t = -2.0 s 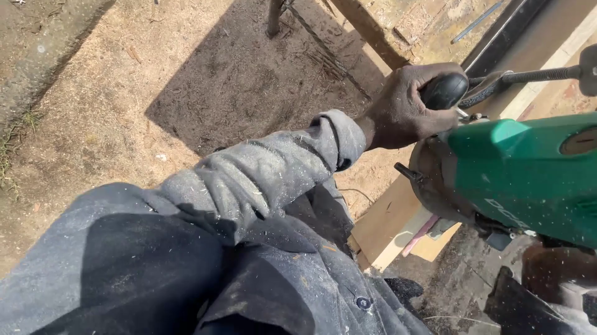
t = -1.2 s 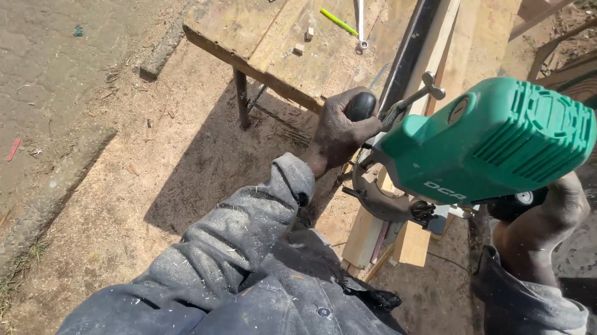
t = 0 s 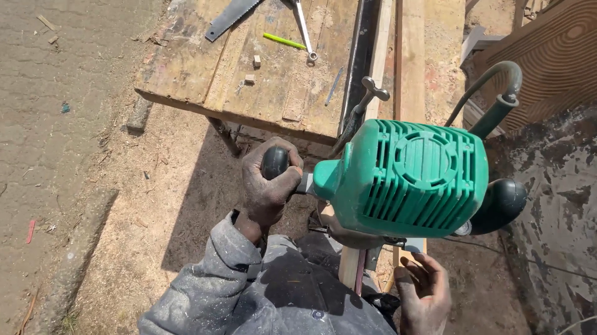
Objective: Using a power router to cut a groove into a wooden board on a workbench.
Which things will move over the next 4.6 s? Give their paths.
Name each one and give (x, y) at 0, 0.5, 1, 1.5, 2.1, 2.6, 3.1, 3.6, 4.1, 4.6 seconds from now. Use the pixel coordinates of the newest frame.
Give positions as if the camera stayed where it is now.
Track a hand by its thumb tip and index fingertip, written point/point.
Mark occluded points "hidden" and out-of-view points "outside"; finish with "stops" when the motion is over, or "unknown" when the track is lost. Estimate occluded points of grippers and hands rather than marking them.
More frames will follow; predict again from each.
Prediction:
green power router: (406, 184) (442, 204) (454, 222) (450, 219) (477, 188) (494, 119) (510, 128) (535, 51) outside outside
pale wooden board clamped to a metal bar: (380, 61) (375, 65) (380, 68) (380, 62) (382, 61) (385, 61) (399, 29) stops
left hand: (297, 170)/(297, 168) (322, 181)/(320, 179) (344, 196)/(335, 193) (338, 192)/(332, 192) (364, 168)/(359, 163) (388, 110)/(393, 96) (416, 106)/(417, 88) (442, 34)/(445, 23) outside outside
right hand: (409, 261)/(418, 254) (333, 279)/(356, 283) (350, 281)/(371, 285) (350, 283)/(374, 283) (356, 264)/(378, 261) (367, 236)/(378, 220) (550, 161)/(542, 134) (560, 73)/(544, 72) outside outside

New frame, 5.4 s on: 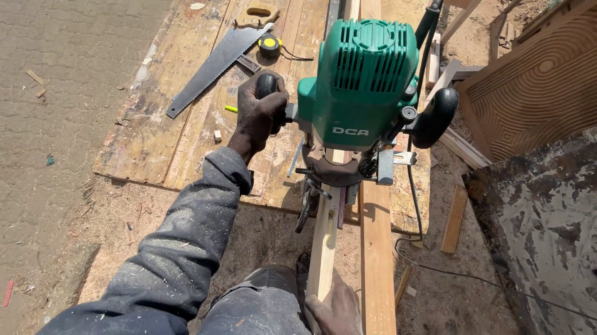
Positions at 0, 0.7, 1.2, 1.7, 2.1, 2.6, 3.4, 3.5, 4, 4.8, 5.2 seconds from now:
green power router: (359, 93) (345, 104) (315, 115) (336, 109) (381, 106) (362, 99) (367, 94) (366, 98) (359, 90) (366, 63) (370, 61)
pale wooden board clamped to a metal bar: (338, 158) (340, 167) (332, 174) (353, 44) (349, 47) (343, 62) (292, 118) stops
left hand: (288, 97)/(284, 95) (281, 111)/(277, 104) (265, 123)/(262, 118) (280, 102)/(274, 100) (294, 99)/(294, 95) (284, 97)/(282, 98) (285, 101)/(282, 98) (283, 100)/(277, 98) (278, 94)/(272, 94) (292, 65)/(280, 69) (293, 67)/(285, 66)
right hand: (309, 295)/(335, 269) (314, 297)/(326, 271) (321, 300)/(333, 267) unknown

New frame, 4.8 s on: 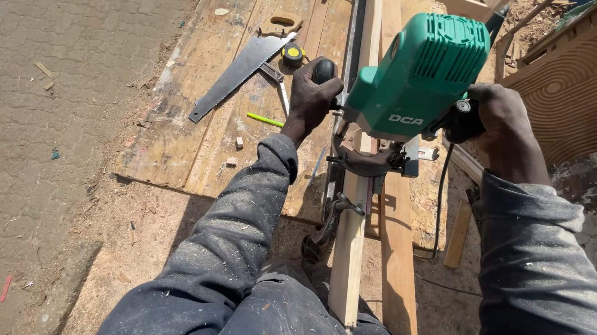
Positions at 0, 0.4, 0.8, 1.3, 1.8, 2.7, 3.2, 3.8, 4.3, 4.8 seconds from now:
green power router: (415, 84) (419, 82) (429, 86) (410, 79) (401, 91) (408, 81) (398, 80) (410, 51) (406, 57) (413, 41)
left hand: (342, 82)/(330, 85) (341, 84)/(335, 83) (349, 81)/(341, 79) (328, 85)/(324, 81) (327, 93)/(322, 91) (330, 86)/(326, 84) (331, 83)/(327, 80) (340, 56)/(333, 55) (339, 57)/(333, 57) (345, 45)/(338, 45)
right hand: (457, 92)/(459, 93) (467, 88)/(468, 86) (469, 98)/(469, 99) (473, 75)/(471, 103) (462, 89)/(462, 112) (468, 79)/(464, 102) (454, 79)/(446, 92) (472, 49)/(457, 65) (464, 52)/(449, 69) (472, 42)/(456, 57)

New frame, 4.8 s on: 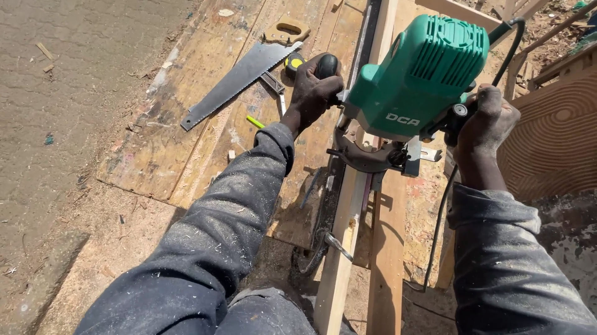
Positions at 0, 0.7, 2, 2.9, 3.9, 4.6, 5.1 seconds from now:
green power router: (420, 84) (429, 82) (411, 79) (411, 77) (399, 107) stops
left hand: (345, 82)/(337, 80) (352, 79)/(340, 79) (336, 82)/(330, 80) (338, 81)/(333, 77) (327, 105)/(323, 102) (326, 106)/(322, 102) (324, 108)/(321, 106)
right hand: (485, 91)/(466, 104) (494, 90)/(474, 106) (476, 87)/(457, 102) (472, 84)/(453, 100) (462, 111)/(449, 123) (462, 110)/(449, 124) (461, 111)/(449, 130)

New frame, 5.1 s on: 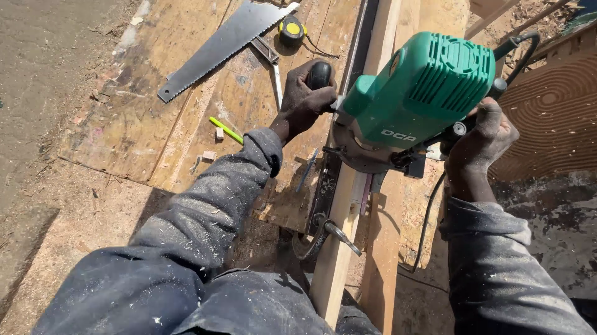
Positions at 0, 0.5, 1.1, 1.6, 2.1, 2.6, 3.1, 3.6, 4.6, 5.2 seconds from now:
green power router: (418, 98) (408, 109) (421, 94) (413, 61) (426, 32) (431, 30) (442, 26) (425, 37) (430, 22) (452, 22)
left hand: (331, 100)/(327, 97) (329, 98)/(320, 97) (331, 89)/(319, 89) (335, 64)/(331, 61) (341, 37)/(335, 33) (346, 38)/(343, 33) (353, 32)/(346, 30) (346, 39)/(337, 39) (351, 28)/(345, 25) (370, 19)/(355, 21)
right hand: (482, 106)/(466, 126) (486, 114)/(477, 140) (491, 103)/(482, 131) (478, 71)/(465, 91) (499, 43)/(480, 64) (503, 42)/(483, 63) (513, 38)/(489, 58) (491, 47)/(470, 63) (500, 31)/(475, 50) (516, 30)/(495, 52)

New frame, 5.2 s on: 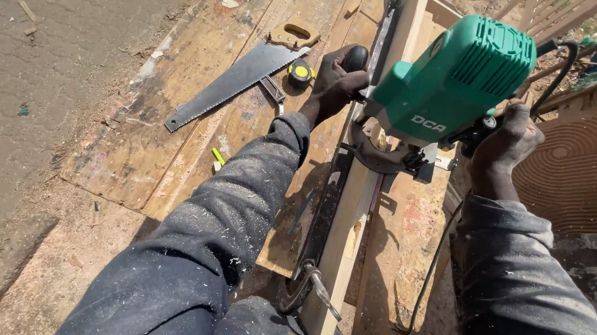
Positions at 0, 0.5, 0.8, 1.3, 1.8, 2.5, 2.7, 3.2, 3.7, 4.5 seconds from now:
green power router: (450, 86) (437, 76) (434, 77) (421, 76) (428, 65) (424, 70) (412, 88) (404, 83) (425, 79) (419, 98)
left hand: (367, 74)/(352, 74) (356, 71)/(346, 70) (352, 73)/(344, 71) (347, 75)/(340, 72) (346, 70)/(336, 69) (347, 72)/(342, 67) (344, 78)/(338, 75) (343, 77)/(339, 75) (340, 71)/(333, 72) (338, 88)/(335, 89)
right hand: (516, 100)/(494, 117) (508, 92)/(480, 108) (506, 90)/(479, 105) (492, 91)/(467, 105) (500, 87)/(477, 101) (494, 87)/(471, 101) (482, 92)/(461, 108) (480, 97)/(459, 108) (501, 93)/(477, 110) (492, 111)/(470, 127)

